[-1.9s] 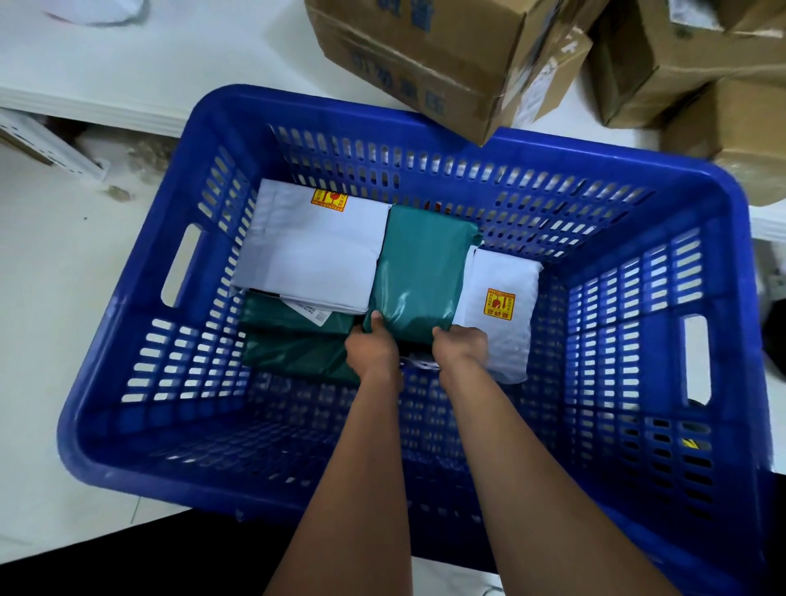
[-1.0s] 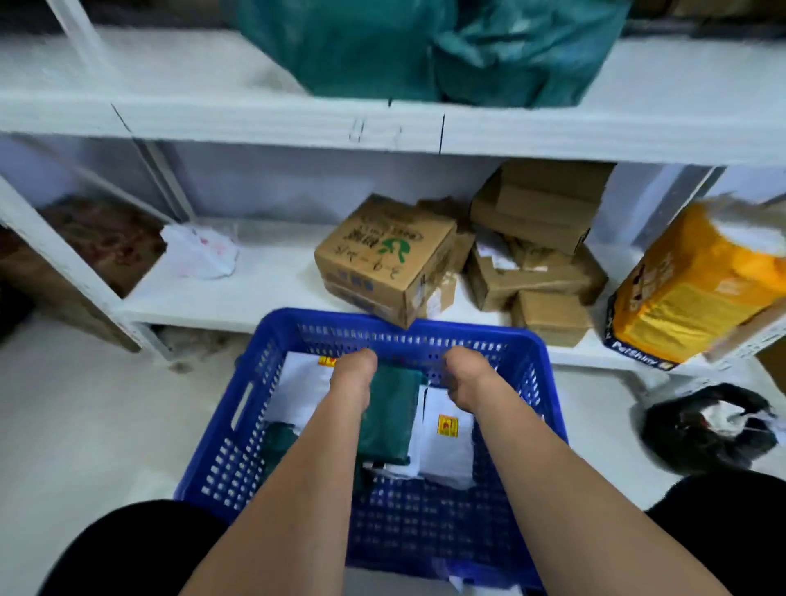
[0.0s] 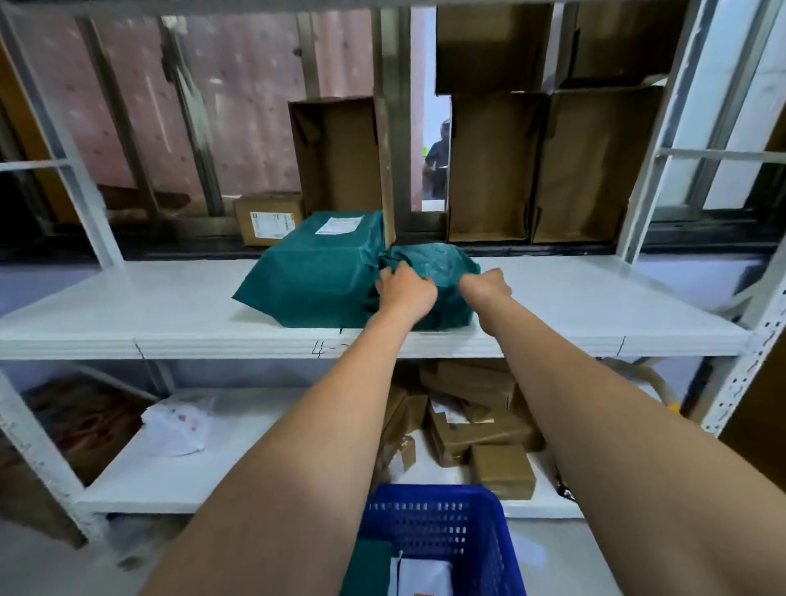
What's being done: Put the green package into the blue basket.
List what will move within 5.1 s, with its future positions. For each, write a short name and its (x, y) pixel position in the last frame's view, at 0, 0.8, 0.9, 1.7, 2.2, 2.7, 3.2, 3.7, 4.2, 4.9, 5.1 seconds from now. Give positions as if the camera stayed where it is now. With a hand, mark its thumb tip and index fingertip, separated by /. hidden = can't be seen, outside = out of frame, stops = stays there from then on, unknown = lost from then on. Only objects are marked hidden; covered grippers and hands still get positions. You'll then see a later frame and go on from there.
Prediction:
small crinkled green package: (436, 283) (465, 350) (458, 365) (370, 491) (344, 578) (349, 595) outside stops
left hand: (423, 276)/(401, 267) (431, 355)/(426, 361) (421, 384)/(416, 387) (369, 497)/(346, 481) (317, 553)/(326, 565) (356, 551)/(350, 533) (336, 543)/(334, 541) (321, 547)/(345, 574) (335, 559)/(351, 587) (337, 562)/(355, 591) (338, 562)/(357, 594)
right hand: (466, 283)/(484, 279) (470, 387)/(473, 387) (465, 429)/(462, 418) (384, 521)/(389, 500) outside/(364, 563) (352, 571)/(377, 525) (355, 548)/(368, 533) (374, 540)/(365, 571) (365, 558)/outside (358, 563)/outside (360, 566)/outside

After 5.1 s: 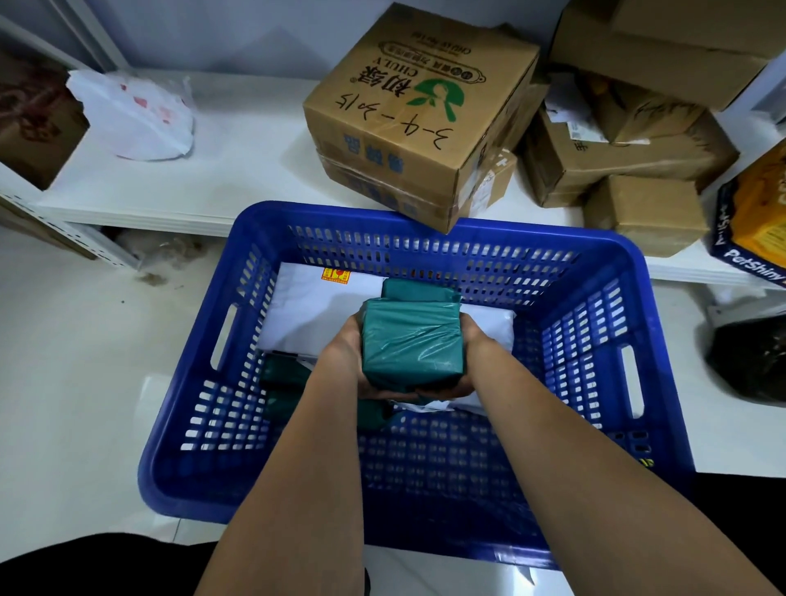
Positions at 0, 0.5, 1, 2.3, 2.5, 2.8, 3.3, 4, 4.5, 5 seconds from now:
small crinkled green package: (413, 344) (415, 345) (424, 357) (429, 313) (409, 317) (414, 319) (437, 329) (430, 349) (422, 340) (529, 352)
left hand: (401, 304)/(424, 340) (394, 307)/(414, 347) (406, 317)/(425, 342) (403, 282)/(389, 251) (391, 281)/(379, 269) (368, 273)/(397, 299) (396, 278)/(431, 318) (408, 360)/(409, 312) (432, 334)/(371, 302) (532, 352)/(489, 310)
right hand: (429, 312)/(407, 346) (429, 320)/(416, 352) (447, 319)/(436, 345) (475, 337)/(469, 334) (441, 284)/(460, 251) (465, 264)/(463, 296) (479, 279)/(438, 316) (442, 344)/(440, 345) (436, 339)/(434, 338) (541, 350)/(536, 358)

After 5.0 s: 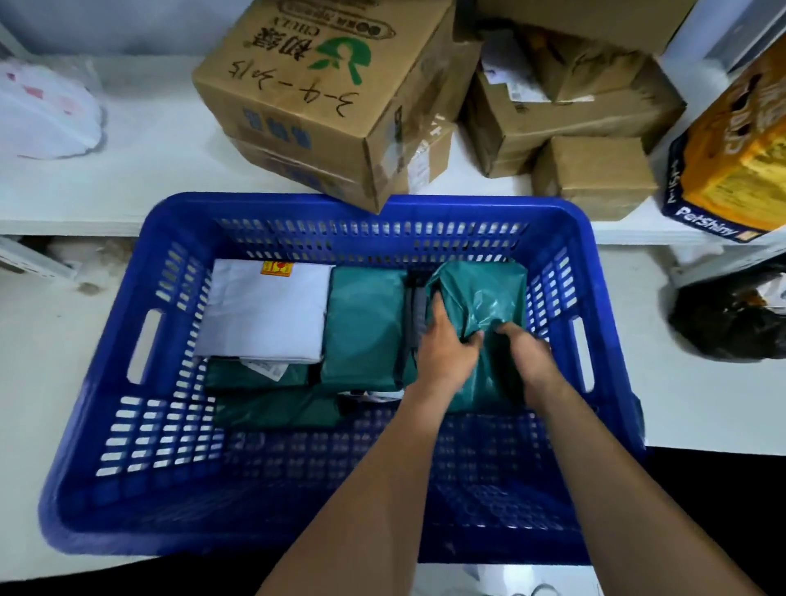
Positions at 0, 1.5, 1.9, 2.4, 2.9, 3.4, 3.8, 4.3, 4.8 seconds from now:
small crinkled green package: (479, 332) (446, 330) (448, 328) (449, 328) (448, 326) (450, 331) (442, 327) (445, 328) (458, 376)
left hand: (480, 332)/(435, 291) (459, 330)/(450, 295) (435, 315)/(416, 287) (424, 304)/(410, 277) (424, 305)/(404, 287) (459, 372)/(456, 335) (414, 387)/(453, 333) (422, 392)/(448, 334) (433, 359)/(412, 320)
right hand: (490, 329)/(488, 337) (472, 292)/(453, 302) (475, 293)/(459, 310) (477, 293)/(467, 311) (476, 291)/(460, 325) (492, 377)/(478, 387) (464, 338)/(461, 362) (485, 339)/(468, 355) (531, 335)/(523, 362)

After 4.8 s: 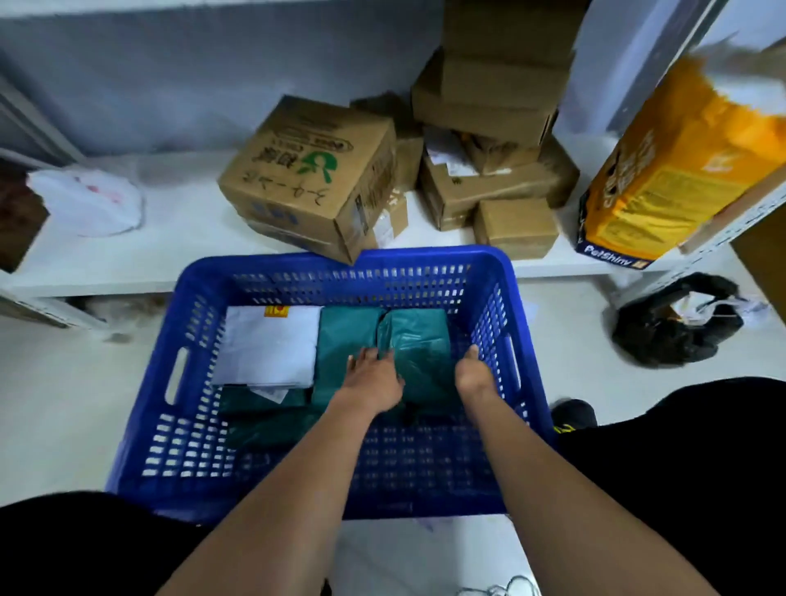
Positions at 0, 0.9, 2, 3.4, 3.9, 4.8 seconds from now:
large boxy green package with label: hidden outside outside (345, 316) (344, 318) (350, 314)
left hand: (400, 372)/(385, 344) outside outside (339, 276)/(305, 244) (309, 265)/(298, 274) (309, 279)/(339, 304)
right hand: (473, 350)/(473, 373) outside outside (369, 271)/(391, 260) (371, 250)/(386, 266) (385, 262)/(360, 284)

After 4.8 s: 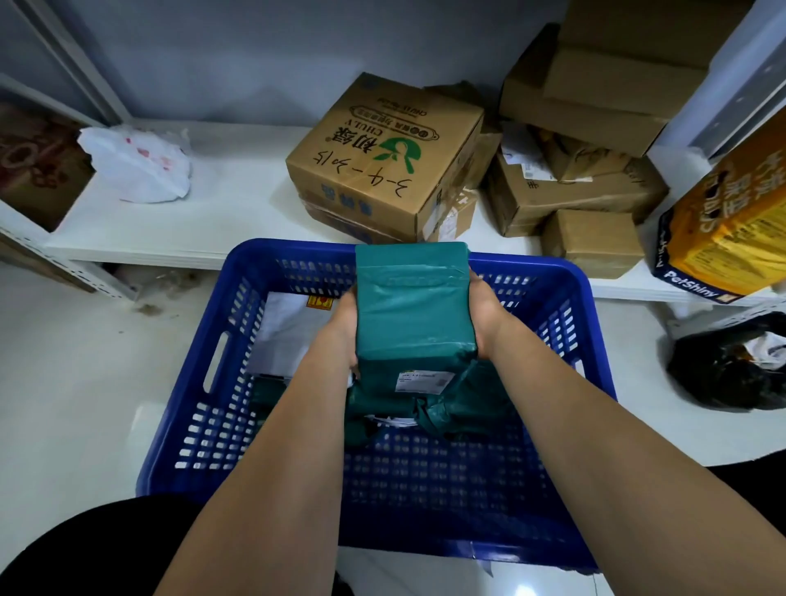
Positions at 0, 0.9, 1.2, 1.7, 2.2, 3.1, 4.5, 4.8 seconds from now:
large boxy green package with label: (414, 320) (414, 321) (461, 374) (458, 341) (447, 357) (431, 356) (365, 335) (415, 320)
left hand: (370, 274)/(397, 305) (361, 344)/(384, 362) (385, 320)/(388, 336) (382, 309)/(379, 275) (386, 296)/(362, 278) (409, 312)/(405, 346) (273, 354)/(284, 356) (351, 309)/(359, 329)
right hand: (457, 265)/(426, 287) (461, 336)/(442, 341) (522, 371)/(505, 382) (523, 311)/(490, 304) (546, 321)/(531, 314) (479, 293)/(456, 328) (450, 313)/(415, 333) (484, 305)/(468, 312)

